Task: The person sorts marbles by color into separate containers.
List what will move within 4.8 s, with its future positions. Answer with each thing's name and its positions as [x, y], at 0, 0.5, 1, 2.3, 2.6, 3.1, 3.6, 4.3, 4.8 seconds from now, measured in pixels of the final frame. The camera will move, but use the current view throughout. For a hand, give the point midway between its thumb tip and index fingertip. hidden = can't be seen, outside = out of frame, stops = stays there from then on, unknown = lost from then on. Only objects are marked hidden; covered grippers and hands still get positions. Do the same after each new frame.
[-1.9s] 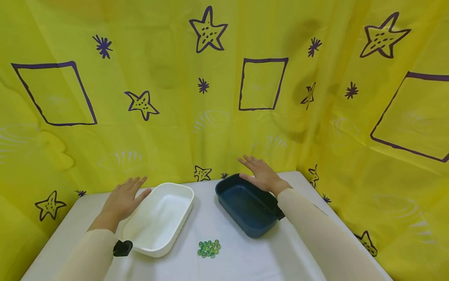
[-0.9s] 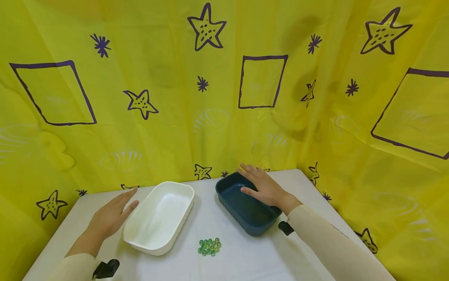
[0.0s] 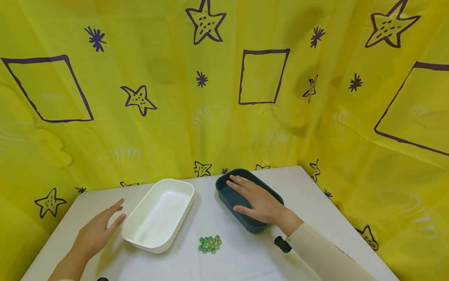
left hand: [127, 208] [123, 214] [123, 218] [125, 224] stops
right hand: [234, 195] [234, 204] [231, 213] [225, 228] [224, 229] [222, 231] [220, 232] [221, 237] [221, 239]

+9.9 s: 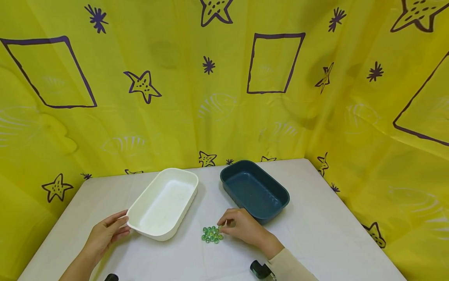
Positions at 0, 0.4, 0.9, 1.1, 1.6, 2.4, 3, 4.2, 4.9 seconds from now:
yellow-green glass marble: [220, 228] [215, 224] [208, 219] [205, 216] [198, 207] [188, 200] [180, 200] [167, 196] [166, 196]
right hand: [221, 228] [218, 226] [212, 222] [209, 220] [200, 214] [190, 206] [184, 206] [169, 204] [167, 206]

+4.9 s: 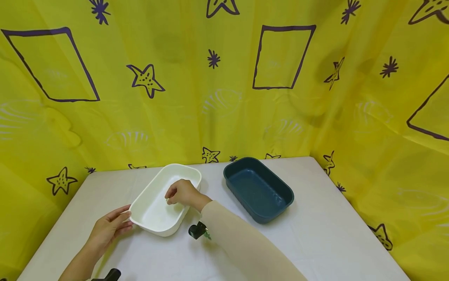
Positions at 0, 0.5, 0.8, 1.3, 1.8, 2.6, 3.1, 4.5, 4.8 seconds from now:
yellow-green glass marble: [167, 200] [166, 200] [146, 223] stops
right hand: [169, 202] [170, 203] [168, 200] [183, 192] [208, 208] [224, 220] [225, 223] [224, 226] [224, 227]

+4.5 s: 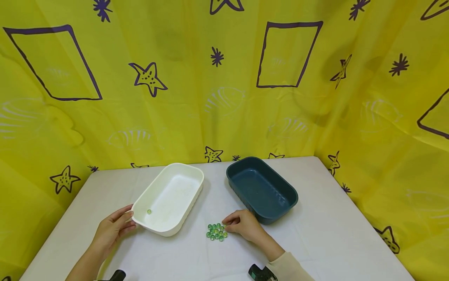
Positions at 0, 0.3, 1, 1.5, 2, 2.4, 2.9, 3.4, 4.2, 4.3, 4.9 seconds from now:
yellow-green glass marble: [224, 226] [225, 226] [224, 224] [224, 223] [223, 222] [223, 221] [221, 218] [219, 215] [213, 209] [212, 208] [205, 205]
right hand: [227, 227] [227, 227] [226, 225] [226, 223] [226, 224] [225, 223] [224, 220] [221, 217] [215, 211] [214, 210] [207, 206]

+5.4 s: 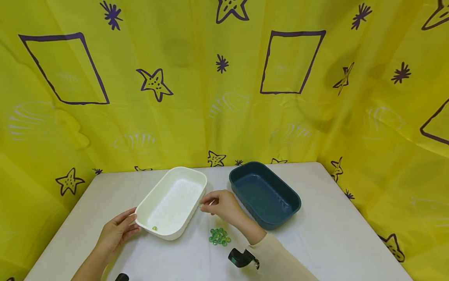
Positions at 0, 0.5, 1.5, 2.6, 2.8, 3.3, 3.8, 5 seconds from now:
yellow-green glass marble: [202, 205] [195, 205] [187, 210] [173, 208] [169, 211] [162, 215] [160, 216] [155, 228]
right hand: [203, 208] [197, 208] [188, 212] [174, 211] [171, 214] [164, 218] [161, 219] [162, 206]

